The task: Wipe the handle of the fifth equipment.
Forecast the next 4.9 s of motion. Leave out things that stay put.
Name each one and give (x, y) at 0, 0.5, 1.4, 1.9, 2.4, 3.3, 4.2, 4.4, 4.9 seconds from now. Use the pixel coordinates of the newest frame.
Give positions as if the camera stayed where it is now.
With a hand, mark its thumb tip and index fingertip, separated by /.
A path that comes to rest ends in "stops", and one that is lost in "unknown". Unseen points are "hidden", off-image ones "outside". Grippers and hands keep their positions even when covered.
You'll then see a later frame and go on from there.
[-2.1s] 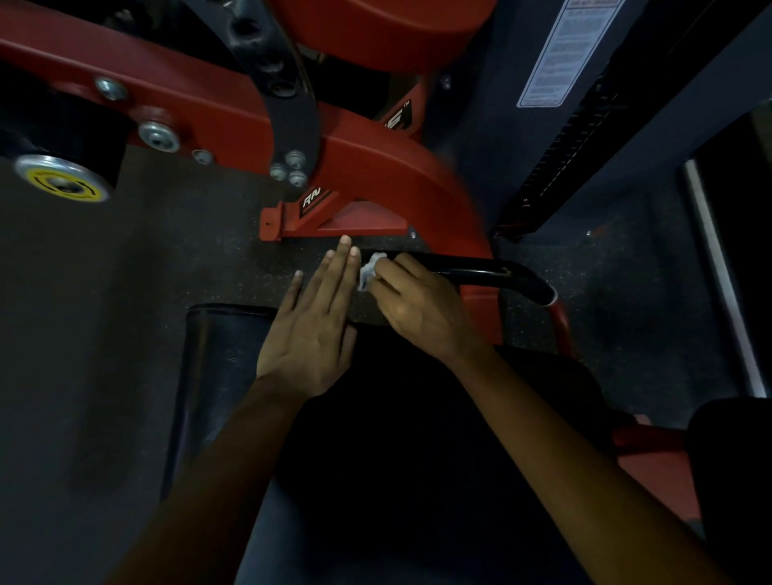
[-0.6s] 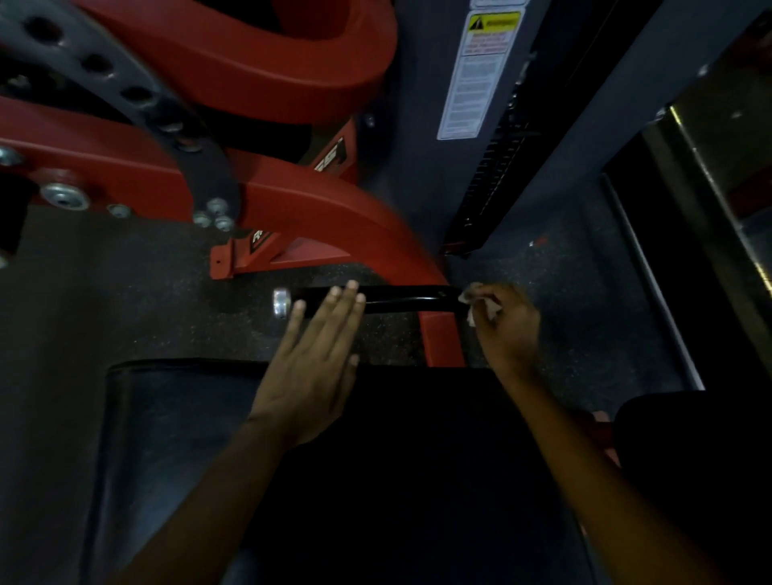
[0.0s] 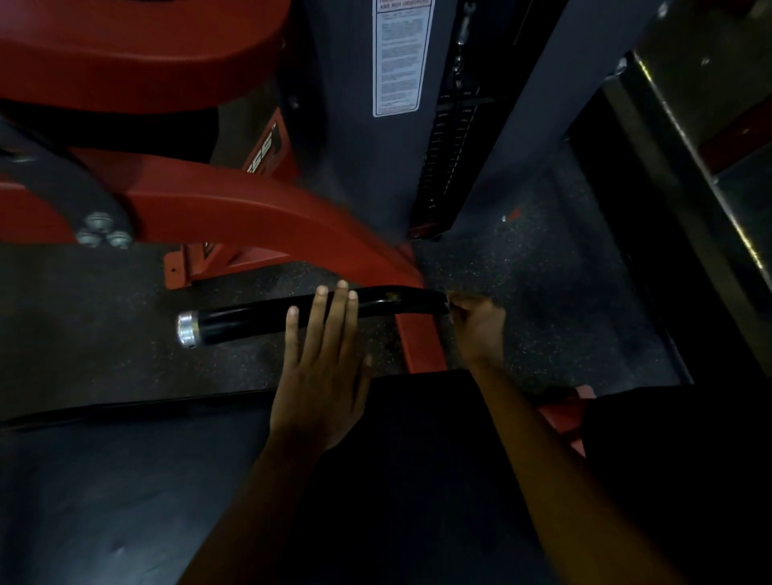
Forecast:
crumpled white wipe: (420, 293) (411, 289) hidden hidden (417, 307) (460, 305) (450, 350) (444, 460) outside
right hand: (453, 304)/(448, 295) (424, 292)/(414, 279) (439, 281)/(418, 283) (433, 279)/(410, 279) (414, 308)/(413, 316) (467, 311)/(471, 307) (453, 358)/(447, 351) (447, 452)/(438, 451) outside

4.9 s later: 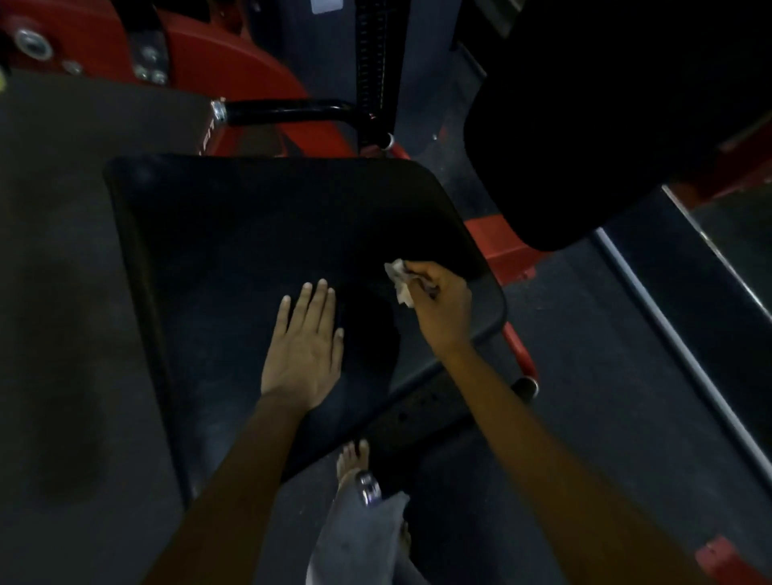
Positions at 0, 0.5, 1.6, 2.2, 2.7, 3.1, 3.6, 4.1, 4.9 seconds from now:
crumpled white wipe: (401, 281) (407, 481) (387, 482) hidden hidden hidden (499, 426) (411, 510) hidden
left hand: (337, 327)/(323, 290) (375, 467)/(361, 409) (381, 503)/(362, 457) (379, 498)/(350, 441) (376, 498)/(360, 444) (375, 499)/(367, 444) (412, 472)/(427, 428) (410, 470)/(429, 431) (428, 496)/(429, 432)
right hand: (409, 274)/(404, 265) (420, 502)/(401, 473) (398, 533)/(384, 483) (391, 484)/(361, 463) (453, 420)/(437, 414) (462, 429)/(452, 419) (503, 441)/(505, 421) (431, 496)/(433, 497) (402, 498)/(397, 493)

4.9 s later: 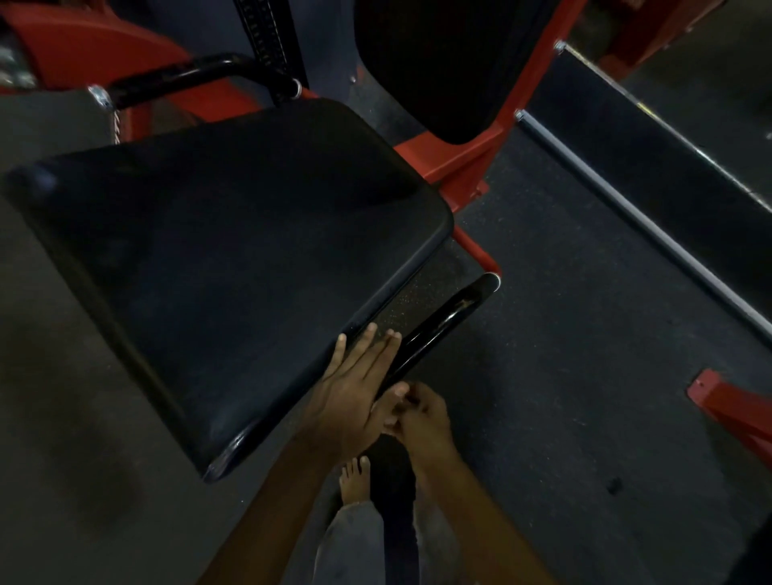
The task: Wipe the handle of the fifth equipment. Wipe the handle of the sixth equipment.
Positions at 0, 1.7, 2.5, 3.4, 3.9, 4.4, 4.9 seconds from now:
crumpled white wipe: hidden (473, 286) hidden (511, 281) (480, 312) (490, 278) (508, 276)
left hand: (401, 380)/(395, 334) (464, 317)/(450, 293) (457, 319)/(456, 286) (458, 323)/(462, 283) (454, 327)/(461, 287) (459, 322)/(458, 291) (459, 297)/(446, 257)
right hand: (388, 398)/(381, 393) (488, 292)/(467, 280) (490, 273)/(479, 281) (512, 289)/(503, 285) (483, 314)/(473, 311) (495, 287)/(490, 277) (509, 278)/(501, 280)

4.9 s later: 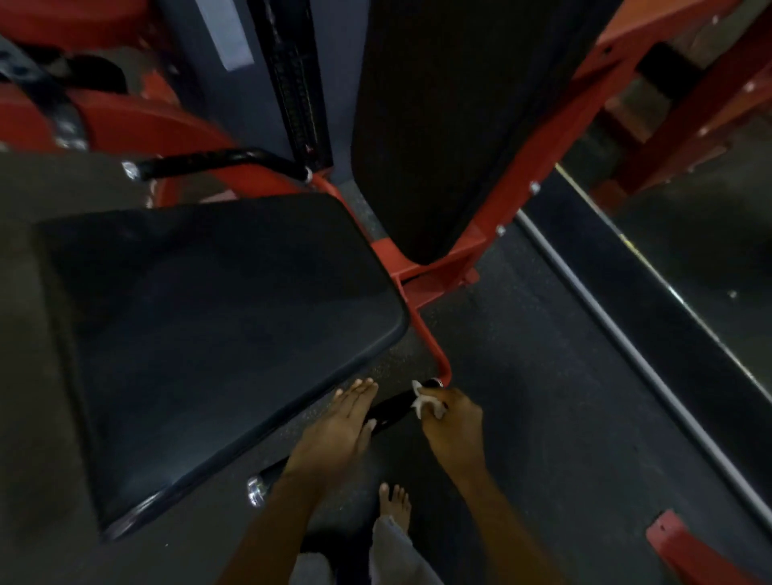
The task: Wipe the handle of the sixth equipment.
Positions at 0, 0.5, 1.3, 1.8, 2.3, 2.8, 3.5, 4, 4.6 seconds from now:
crumpled white wipe: (425, 400) (191, 286) hidden hidden hidden hidden hidden hidden hidden
left hand: (372, 413)/(372, 371) (44, 362)/outside unknown
right hand: (425, 402)/(417, 402) (187, 289)/(149, 298) unknown

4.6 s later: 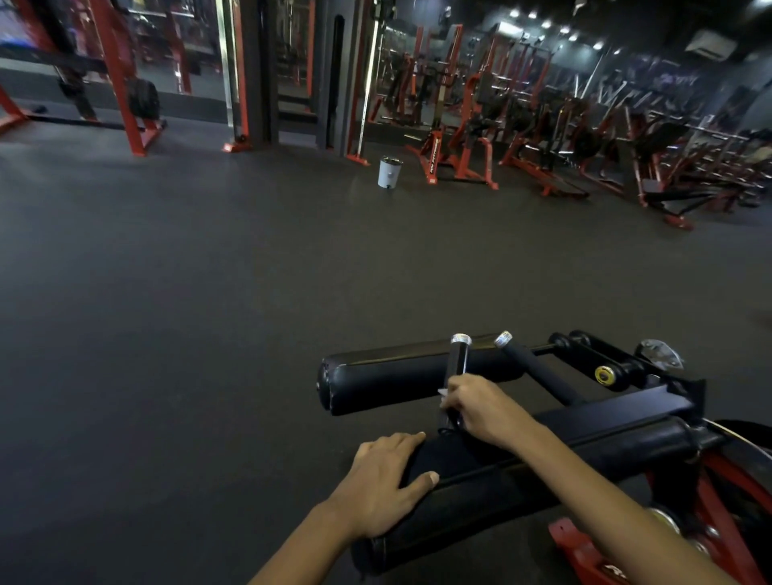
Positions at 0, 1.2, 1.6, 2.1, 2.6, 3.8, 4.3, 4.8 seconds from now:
crumpled white wipe: (444, 394) hidden hidden hidden hidden (479, 354) (474, 423) (482, 386)
left hand: (438, 468)/(428, 422) (434, 468)/(426, 427) (436, 470)/(425, 428) (434, 468)/(425, 427) (435, 469)/(429, 427) (437, 469)/(430, 425) (438, 467)/(431, 424) (418, 417)/(414, 389)
right hand: (454, 404)/(442, 407) (449, 366)/(439, 366) (438, 354)/(428, 354) (440, 354)/(432, 355) (447, 418)/(428, 432) (479, 352)/(480, 350) (473, 423)/(466, 417) (496, 377)/(478, 384)

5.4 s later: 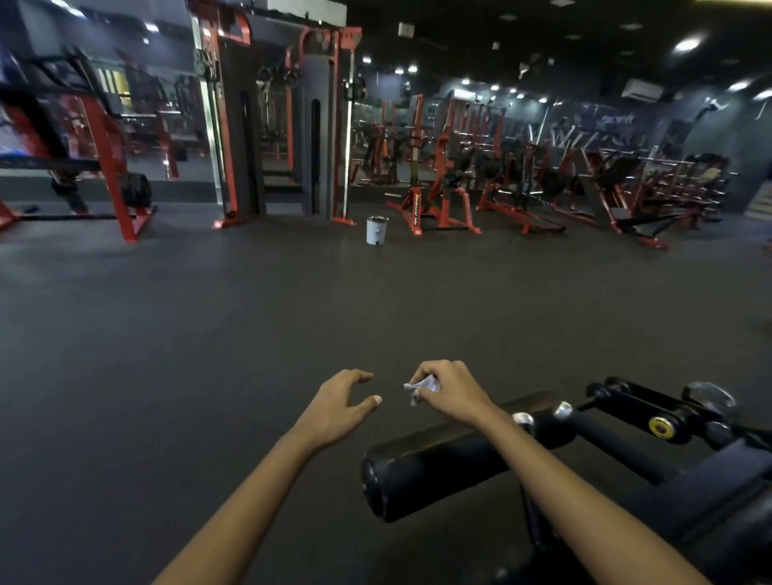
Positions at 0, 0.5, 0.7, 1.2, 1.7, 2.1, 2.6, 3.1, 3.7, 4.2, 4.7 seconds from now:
crumpled white wipe: (422, 387) (332, 300) (346, 278) (447, 272) (562, 326) (620, 399) (665, 454) (587, 407) (641, 435) (596, 416) (636, 455)
left hand: (379, 394)/(373, 370) (288, 293)/(292, 281) (311, 277)/(317, 267) (414, 260)/(421, 255) (520, 299)/(537, 299) (577, 349)/(602, 353) (681, 429)/(735, 437) (688, 459)/(756, 494) (695, 464)/(758, 496) stops
right hand: (415, 397)/(411, 389) (329, 296)/(329, 297) (348, 284)/(349, 276) (449, 275)/(444, 280) (558, 333)/(560, 329) (616, 404)/(619, 397) (659, 458)/(662, 455) (570, 404)/(577, 398) (628, 433)/(635, 431) (584, 419)/(600, 411) (620, 452)/(628, 448)

